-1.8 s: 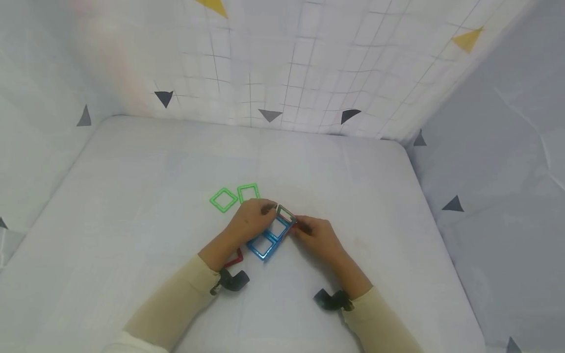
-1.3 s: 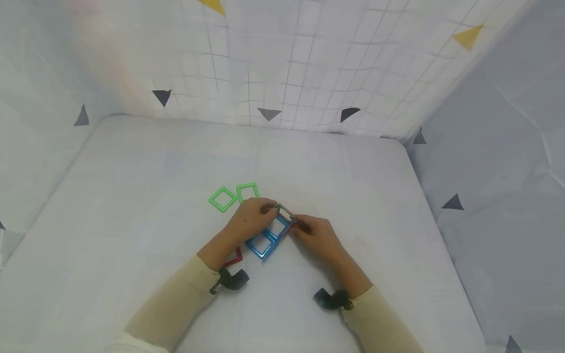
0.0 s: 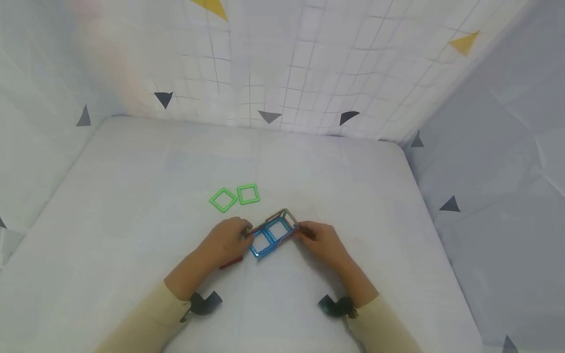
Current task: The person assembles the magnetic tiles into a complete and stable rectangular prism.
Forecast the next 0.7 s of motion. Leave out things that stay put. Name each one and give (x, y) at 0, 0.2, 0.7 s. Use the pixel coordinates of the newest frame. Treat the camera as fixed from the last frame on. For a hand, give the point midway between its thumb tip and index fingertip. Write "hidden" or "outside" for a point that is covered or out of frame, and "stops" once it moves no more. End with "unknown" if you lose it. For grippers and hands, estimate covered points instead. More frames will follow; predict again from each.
right hand: (301, 231) (303, 236) (304, 245)

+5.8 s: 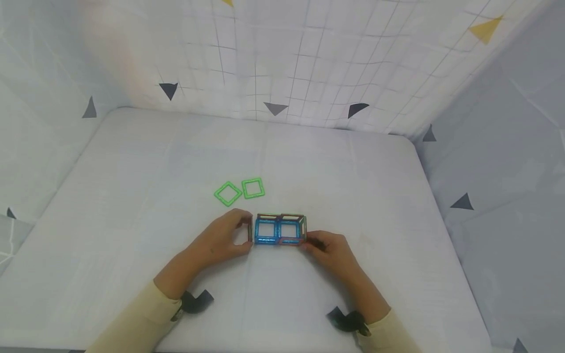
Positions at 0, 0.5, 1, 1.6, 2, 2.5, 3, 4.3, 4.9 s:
left hand: (259, 231) (260, 229) (261, 229) (262, 229) (263, 219) (268, 217) (268, 214) (241, 199) (234, 194)

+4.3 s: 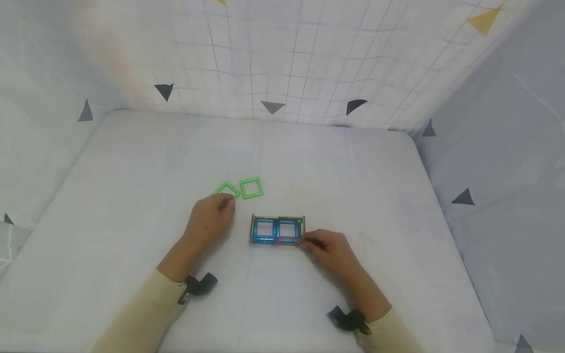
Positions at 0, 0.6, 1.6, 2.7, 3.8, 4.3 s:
green square magnetic tile: (226, 193) (226, 193) (226, 195) (256, 224) (264, 228) (264, 227)
left hand: (239, 199) (232, 195) (228, 199) (259, 229) (267, 230) (258, 203)

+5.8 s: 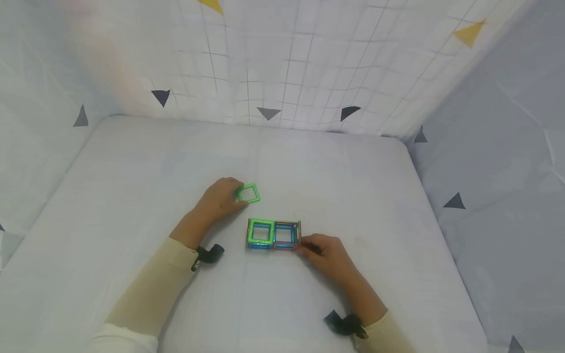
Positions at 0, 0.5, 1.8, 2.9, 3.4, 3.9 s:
green square magnetic tile: (247, 194) (248, 196) (267, 206) (281, 223) (283, 229) (287, 232)
left hand: (250, 195) (250, 198) (270, 209) (283, 224) (287, 232) (289, 235)

